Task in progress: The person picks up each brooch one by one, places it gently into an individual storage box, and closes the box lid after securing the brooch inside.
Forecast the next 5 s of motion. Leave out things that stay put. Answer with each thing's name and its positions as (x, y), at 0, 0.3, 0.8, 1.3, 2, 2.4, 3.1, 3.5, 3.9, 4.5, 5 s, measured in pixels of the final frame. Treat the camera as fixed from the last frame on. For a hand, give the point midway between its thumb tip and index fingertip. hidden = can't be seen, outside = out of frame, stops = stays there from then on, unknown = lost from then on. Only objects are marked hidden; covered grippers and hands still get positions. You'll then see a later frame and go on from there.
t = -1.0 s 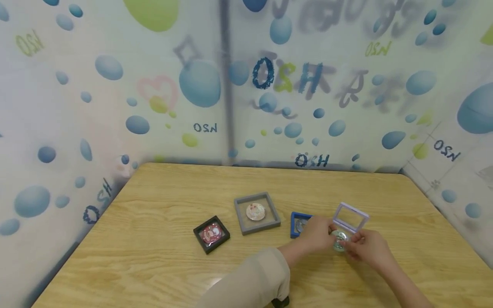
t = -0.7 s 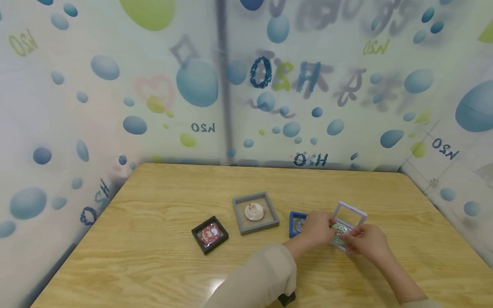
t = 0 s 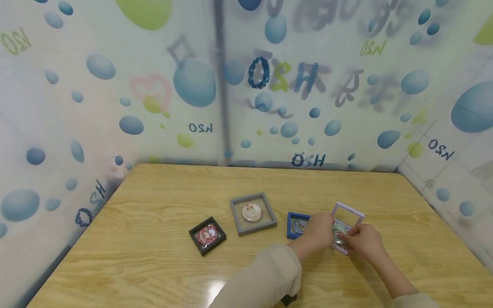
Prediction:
left hand: (325, 235) (325, 234) (325, 235) (326, 236) (327, 218) (336, 215) (333, 219) (333, 222) (334, 232) (329, 241) (330, 242)
right hand: (341, 240) (341, 240) (340, 241) (340, 240) (343, 242) (340, 255) stops

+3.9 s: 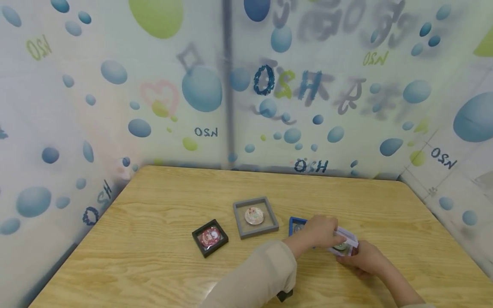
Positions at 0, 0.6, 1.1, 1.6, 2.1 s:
left hand: (336, 237) (331, 245) stops

